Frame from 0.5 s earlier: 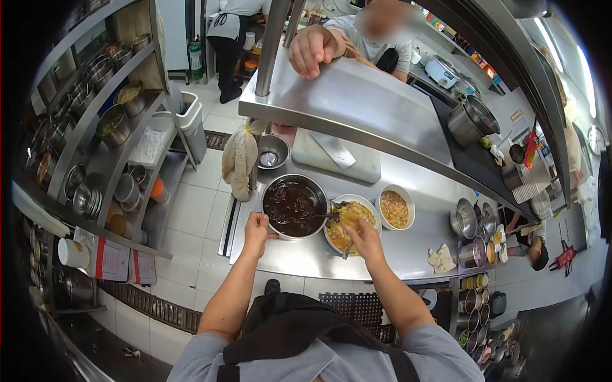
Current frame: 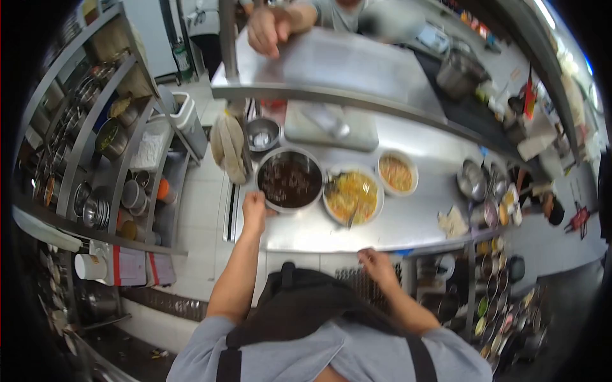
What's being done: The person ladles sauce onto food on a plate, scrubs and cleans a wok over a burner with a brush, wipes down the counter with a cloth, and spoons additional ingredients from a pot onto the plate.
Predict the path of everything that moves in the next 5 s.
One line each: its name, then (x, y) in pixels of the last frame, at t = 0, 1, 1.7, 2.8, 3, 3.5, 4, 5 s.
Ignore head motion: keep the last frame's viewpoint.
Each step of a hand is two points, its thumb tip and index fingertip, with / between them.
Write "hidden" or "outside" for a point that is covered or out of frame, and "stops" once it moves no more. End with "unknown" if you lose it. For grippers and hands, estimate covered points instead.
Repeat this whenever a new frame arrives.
long steel ladle with wooden grip: hidden hidden hidden hidden hidden outside (476, 339) (462, 282)
left hand: (262, 190)/(263, 195) (269, 198)/(269, 200) (349, 229)/(345, 230) (374, 279)/(370, 276) (351, 255)/(348, 250) (352, 180)/(351, 175) (348, 172)/(345, 168) (350, 174)/(346, 171)
right hand: (359, 256)/(361, 254) (387, 299)/(388, 298) (399, 328)/(399, 329) outside outside outside (430, 346)/(432, 348) (423, 322)/(426, 322)

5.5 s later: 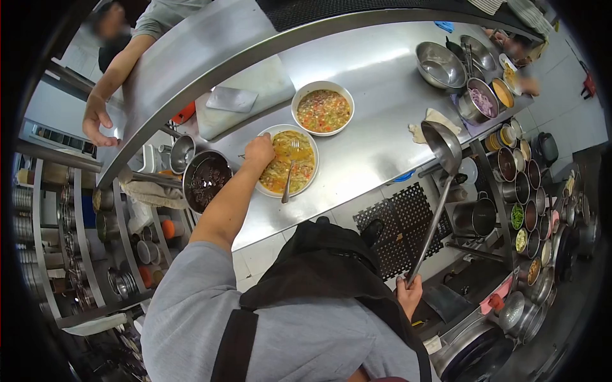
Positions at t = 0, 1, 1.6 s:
long steel ladle with wooden grip: (440, 205) (363, 135) (348, 147)
left hand: (268, 148)/(266, 141) (267, 124)/(266, 121) (257, 130)/(256, 127)
right hand: (400, 277)/(404, 279) (384, 202)/(389, 176) (364, 212)/(368, 186)

